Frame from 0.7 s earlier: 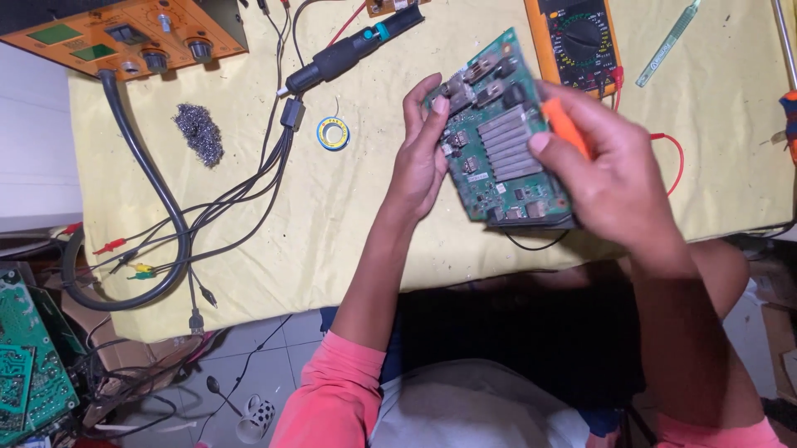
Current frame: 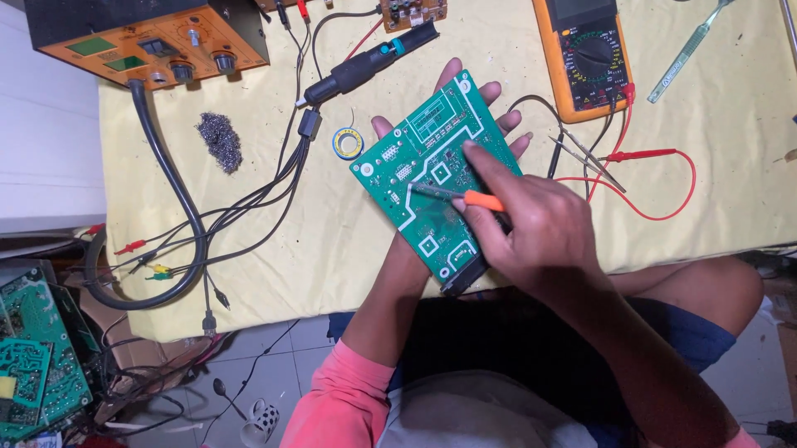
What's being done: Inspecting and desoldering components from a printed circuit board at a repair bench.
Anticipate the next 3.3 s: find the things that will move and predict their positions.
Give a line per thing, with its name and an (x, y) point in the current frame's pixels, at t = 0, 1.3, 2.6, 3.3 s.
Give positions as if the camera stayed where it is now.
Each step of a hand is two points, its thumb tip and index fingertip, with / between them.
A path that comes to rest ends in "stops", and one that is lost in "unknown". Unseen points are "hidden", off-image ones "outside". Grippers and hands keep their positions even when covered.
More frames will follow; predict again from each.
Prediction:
green circuit board with heatsink: (436, 174) (457, 188) (456, 176) (452, 180)
orange-handled hand tool: (473, 198) (472, 225) (468, 238) (472, 232)
left hand: (376, 122)/(454, 68) (413, 149)/(494, 82) (416, 156)/(460, 90) (410, 154)/(462, 90)
right hand: (458, 206)/(464, 152) (465, 217)/(486, 158) (449, 237)/(460, 175) (458, 226)/(462, 174)

